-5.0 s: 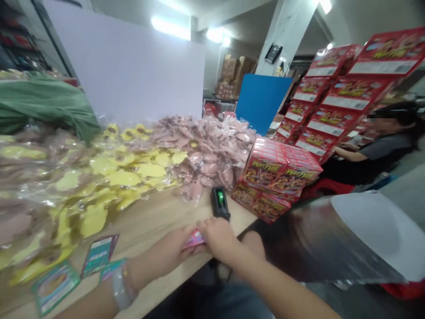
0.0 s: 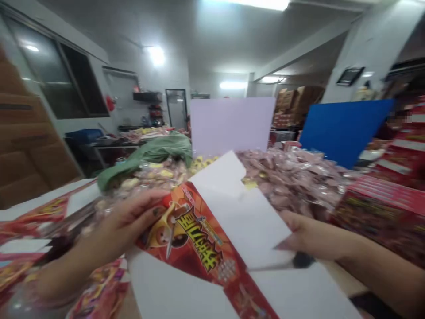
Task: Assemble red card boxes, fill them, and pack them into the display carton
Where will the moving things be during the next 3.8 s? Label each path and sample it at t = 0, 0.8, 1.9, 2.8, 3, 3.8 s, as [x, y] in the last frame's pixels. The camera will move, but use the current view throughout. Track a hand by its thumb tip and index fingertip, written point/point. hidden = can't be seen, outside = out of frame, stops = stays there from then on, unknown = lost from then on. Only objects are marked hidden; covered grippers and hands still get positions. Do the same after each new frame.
red and white display carton: [222, 244] outside outside outside outside outside
left hand: [180, 217]/[188, 202] [356, 301]/outside outside outside outside outside
right hand: [272, 246]/[258, 241] outside unknown

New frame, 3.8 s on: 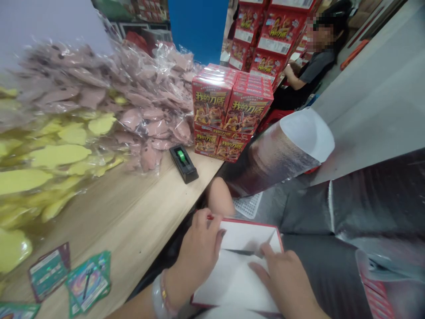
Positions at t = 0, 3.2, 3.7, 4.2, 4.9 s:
red and white display carton: [239, 266] hidden hidden hidden [192, 38]
red card box: hidden hidden hidden outside [194, 254]

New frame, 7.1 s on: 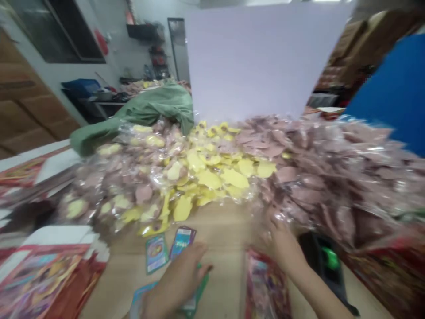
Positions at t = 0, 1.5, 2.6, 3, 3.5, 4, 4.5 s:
red card box: [267, 285] outside [248, 290] outside outside outside outside
bunch of cards and bagged toy: hidden [328, 303] outside hidden hidden hidden hidden
left hand: [206, 261]/[208, 245] outside outside/[278, 277] outside outside outside outside

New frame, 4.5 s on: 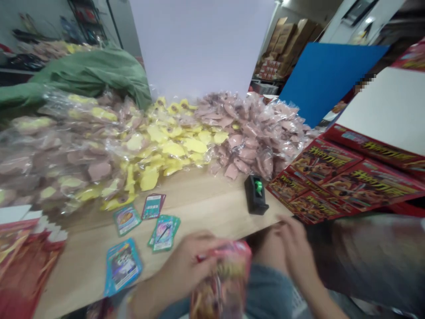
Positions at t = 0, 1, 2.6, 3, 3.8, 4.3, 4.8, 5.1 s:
red card box: [220, 282] [236, 201] outside [414, 81] [344, 119] stops
red card box: hidden hidden [272, 169] [341, 162] [277, 209] [249, 264] [244, 278] [241, 291]
left hand: [224, 249]/[236, 234] [231, 205]/[235, 191] [325, 176]/[350, 112] [402, 171]/[408, 131] [280, 197]/[253, 179] [237, 249]/[229, 228] [232, 260]/[226, 237] [235, 275]/[221, 236]
right hand: [270, 225]/[266, 214] [246, 196]/[246, 210] outside [415, 62]/outside [295, 219]/[269, 209] [266, 246]/[252, 251] [250, 256]/[234, 247] [244, 254]/[227, 243]

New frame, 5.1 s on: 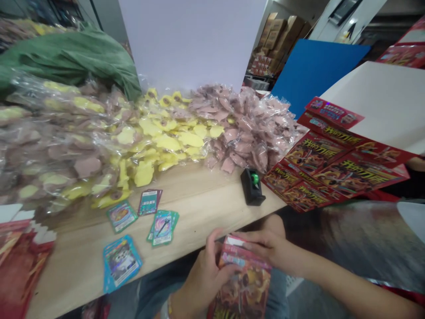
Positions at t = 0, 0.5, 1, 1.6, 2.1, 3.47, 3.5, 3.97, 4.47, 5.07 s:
red card box: [242, 279] [229, 207] [230, 193] [224, 214] [216, 204] [216, 204] [216, 204] [218, 209] [194, 207] [196, 190]
bunch of cards and bagged toy: hidden hidden hidden hidden hidden [198, 213] [205, 214] [229, 174] [231, 174] [233, 174]
left hand: [236, 265]/[221, 229] [218, 216]/[229, 204] [222, 197]/[227, 189] [182, 211]/[182, 194] [118, 277]/[133, 270] [183, 202]/[182, 205] [192, 201]/[192, 205] [216, 225]/[239, 210] [195, 224]/[210, 191] [205, 199]/[202, 169]
right hand: [246, 244]/[228, 235] [268, 192]/[265, 189] [256, 201]/[259, 214] [225, 193]/[226, 192] [163, 243]/[154, 243] [211, 215]/[209, 214] [213, 211]/[213, 205] [233, 166]/[230, 170] unknown

